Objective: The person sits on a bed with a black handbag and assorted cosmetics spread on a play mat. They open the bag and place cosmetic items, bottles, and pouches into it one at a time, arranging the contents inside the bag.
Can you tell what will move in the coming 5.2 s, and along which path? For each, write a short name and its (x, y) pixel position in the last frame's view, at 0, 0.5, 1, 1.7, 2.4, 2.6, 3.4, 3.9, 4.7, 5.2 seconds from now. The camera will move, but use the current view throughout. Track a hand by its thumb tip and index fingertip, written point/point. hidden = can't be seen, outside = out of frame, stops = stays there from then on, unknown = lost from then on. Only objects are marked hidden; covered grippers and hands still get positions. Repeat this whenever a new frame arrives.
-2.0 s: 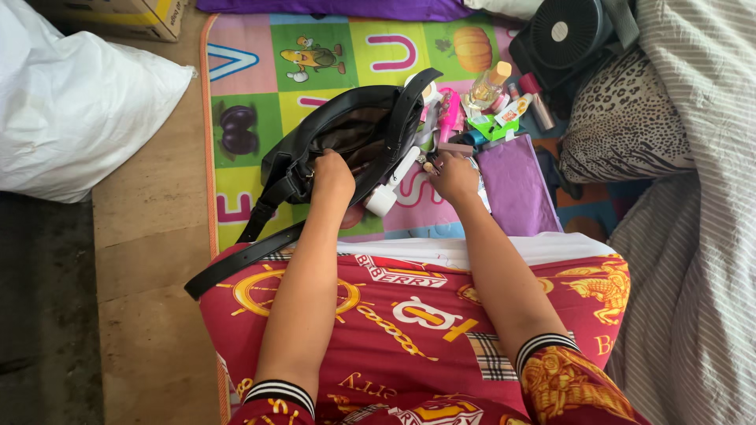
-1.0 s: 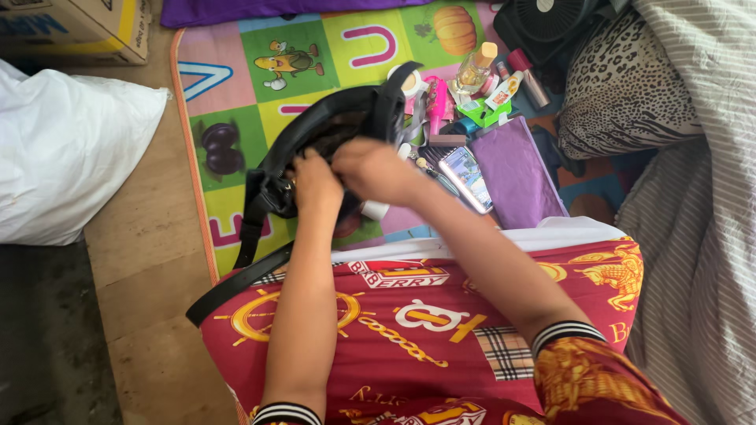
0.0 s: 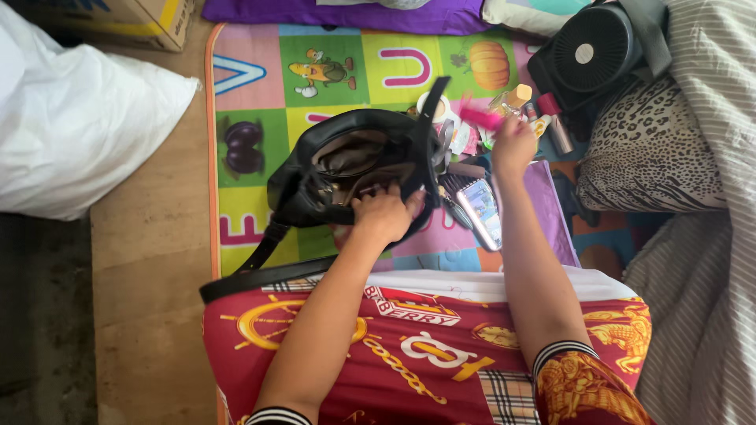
black handbag: (348, 168) (345, 180) (341, 173) (343, 174) (353, 182) (355, 181) (355, 179) (350, 181) (344, 181) (344, 178)
bright pink cosmetic case: (480, 116) (395, 173) hidden hidden hidden hidden hidden (409, 150) stops
mauve lipstick tube: (467, 170) (467, 170) (467, 170) (467, 170) (467, 170) (467, 170) (467, 170) hidden hidden (387, 154)
left hand: (420, 193)/(390, 183) (424, 198)/(396, 179) (406, 180)/(376, 188) (382, 188)/(346, 148) (395, 205)/(355, 154) (394, 204)/(355, 154) (393, 204)/(355, 149) (394, 205)/(349, 147) (402, 207)/(349, 143) (385, 203)/(346, 156)
right hand: (512, 115)/(504, 124) (423, 143)/(426, 139) (403, 153)/(405, 151) (404, 164)/(404, 161) (398, 161)/(402, 158) (398, 165)/(399, 162) (391, 171)/(397, 167) (436, 163)/(435, 168) (487, 142)/(492, 142) (394, 166)/(387, 153)

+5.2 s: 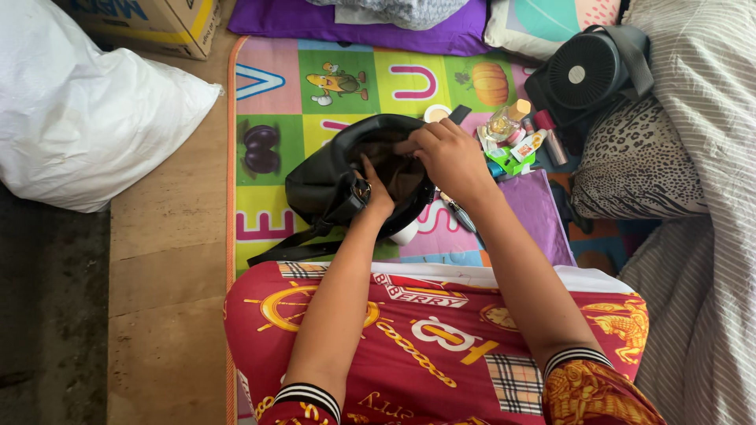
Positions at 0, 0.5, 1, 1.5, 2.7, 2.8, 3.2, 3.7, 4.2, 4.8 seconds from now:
black handbag: (358, 174) (356, 175) (365, 178) (367, 180) (370, 167) (373, 166) (372, 175) (354, 175) (357, 175) (360, 174)
clear perfume bottle with tan cap: (506, 122) (506, 122) (506, 122) (506, 122) (510, 120) (520, 113) (434, 94) (397, 135) (384, 153) (399, 147)
left hand: (395, 199)/(361, 153) (396, 197)/(364, 164) (393, 199)/(342, 168) (391, 191)/(349, 173) (415, 218)/(385, 208) (414, 217)/(386, 204) (367, 152)/(340, 117) (380, 190)/(378, 180) (378, 180)/(368, 144) (372, 196)/(351, 146)
right hand: (416, 153)/(411, 140) (387, 170)/(378, 151) (388, 170)/(386, 159) (384, 163)/(382, 161) (496, 119)/(521, 115) (504, 109)/(526, 108) (427, 106)/(439, 82) (395, 156)/(394, 105) (388, 166)/(391, 142) (392, 156)/(400, 138)

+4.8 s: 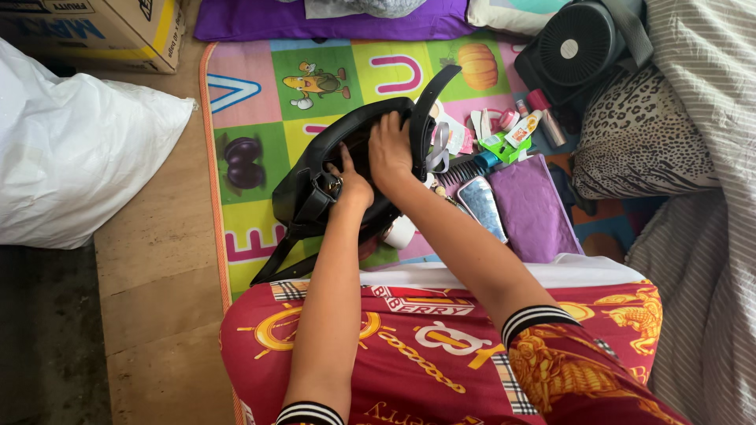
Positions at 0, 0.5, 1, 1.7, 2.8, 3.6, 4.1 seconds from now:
black handbag: (348, 171) (352, 168) (365, 157) (365, 157) (354, 155) (351, 160) (351, 162)
spray bottle with pink cap: (547, 118) (547, 118) (549, 98) (503, 101) (381, 149) (370, 148) (316, 176)
left hand: (363, 193)/(337, 143) (410, 160)/(382, 120) (480, 178)/(492, 163) (446, 165)/(449, 150) (370, 212)/(344, 196) (355, 199)/(332, 181) (360, 210)/(348, 202)
right hand: (380, 150)/(386, 131) (464, 120)/(470, 122) (539, 124)/(551, 112) (474, 109)/(502, 93) (378, 159)/(383, 135) (361, 165)/(378, 146) (323, 193)/(313, 185)

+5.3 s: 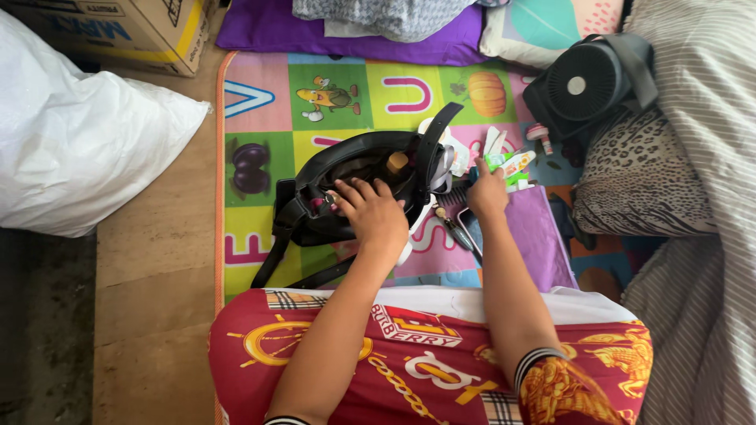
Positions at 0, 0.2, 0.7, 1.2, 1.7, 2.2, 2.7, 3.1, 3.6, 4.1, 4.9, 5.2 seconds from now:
teal tube: (474, 175) (474, 176) (488, 123) (372, 148) (392, 165) hidden hidden hidden hidden hidden hidden hidden
round white powder compact: (428, 128) (428, 128) (428, 128) (428, 128) (428, 128) (428, 128) (428, 128) (428, 128) (428, 128) (428, 128) (442, 141) (477, 110)
left hand: (399, 202)/(374, 179) (399, 201)/(376, 177) (380, 203)/(376, 191) (394, 205)/(396, 178) (363, 197)/(339, 184) (357, 207)/(336, 186) (366, 201)/(340, 162) (370, 195)/(333, 175) (367, 220)/(355, 214) (388, 213)/(356, 182) (397, 205)/(353, 184) (395, 200)/(353, 201)
right hand: (478, 188)/(477, 164) (484, 176)/(479, 166) (509, 130)/(525, 120) (401, 153)/(381, 141) (380, 172)/(384, 158) (371, 195)/(369, 189) (338, 193)/(326, 170) (314, 212)/(306, 191) (365, 221)/(360, 206) (443, 209)/(439, 219) (438, 148)/(449, 133) (463, 119)/(492, 106)

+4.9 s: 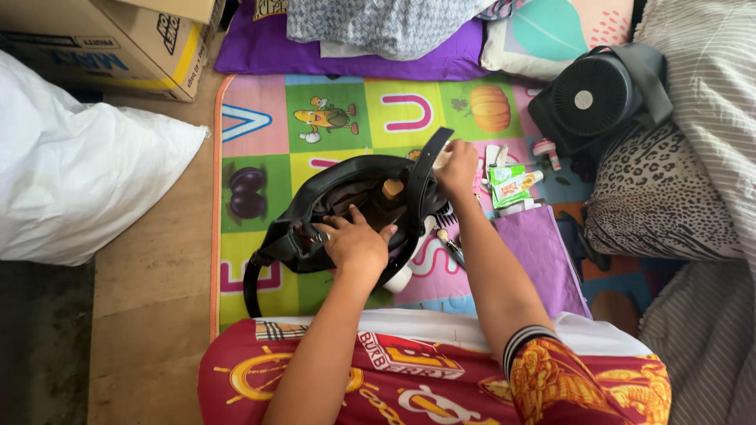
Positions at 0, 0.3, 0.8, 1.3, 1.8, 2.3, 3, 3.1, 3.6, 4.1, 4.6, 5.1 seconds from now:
round white powder compact: (442, 156) (469, 136) (350, 225) (363, 218) stops
black wide-tooth comb: (445, 217) (445, 217) (445, 217) (445, 217) (445, 217) (445, 217) (445, 217) (445, 217) (455, 213) (455, 212) (451, 217) (313, 248)
left hand: (392, 227)/(347, 205) (389, 222)/(347, 222) (364, 226)/(353, 198) (345, 223)/(328, 188) (340, 231)/(341, 206) (346, 240)/(349, 211) (343, 232)/(341, 209) (351, 229)/(336, 204) (347, 231)/(341, 222) (349, 230)/(341, 216) (355, 207)/(335, 189) (359, 225)/(350, 203)
right hand: (437, 163)/(449, 147) (455, 141)/(487, 126) (350, 225)/(355, 202) (366, 228)/(375, 214) (355, 235)/(360, 225) (345, 230)/(337, 197) (468, 187)/(470, 192) (460, 202)/(461, 203) (452, 203)/(450, 211) (468, 196)/(462, 193) (454, 187)/(476, 179) (367, 212)/(367, 213)

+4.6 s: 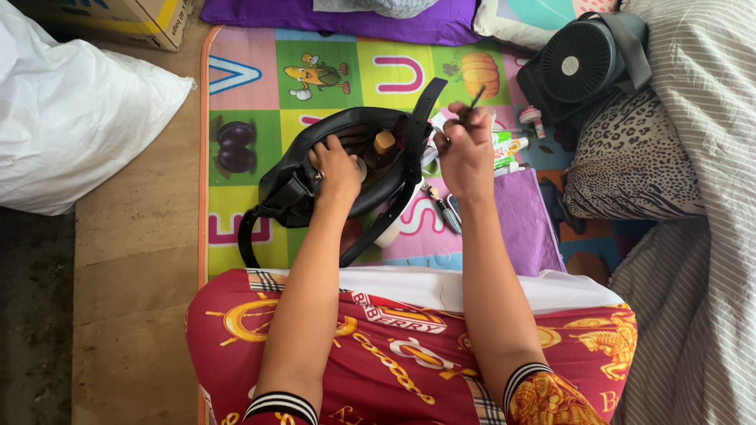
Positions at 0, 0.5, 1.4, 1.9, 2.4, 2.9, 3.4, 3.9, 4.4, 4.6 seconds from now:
black wide-tooth comb: (465, 116) (341, 146) hidden hidden hidden hidden hidden hidden hidden hidden
pink and white sachet: (465, 139) (465, 139) (465, 139) (468, 139) (470, 139) (471, 139) (483, 128) (352, 123) (356, 139) (326, 136)
left hand: (354, 160)/(334, 141) (356, 181)/(347, 159) (357, 197)/(340, 155) (375, 161)/(360, 150) (361, 167)/(352, 143) (355, 156)/(352, 148) (352, 149)/(349, 130) (317, 137)/(318, 117) (313, 134)/(318, 123) (314, 133)/(320, 127)
right hand: (454, 131)/(475, 124) (369, 155)/(370, 154) (343, 158)/(333, 152) (483, 118)/(473, 118) (452, 140)/(482, 160) (447, 142)/(477, 159) (487, 135)/(493, 138) (362, 129)/(365, 123) (375, 145)/(367, 133) (349, 141)/(343, 134)

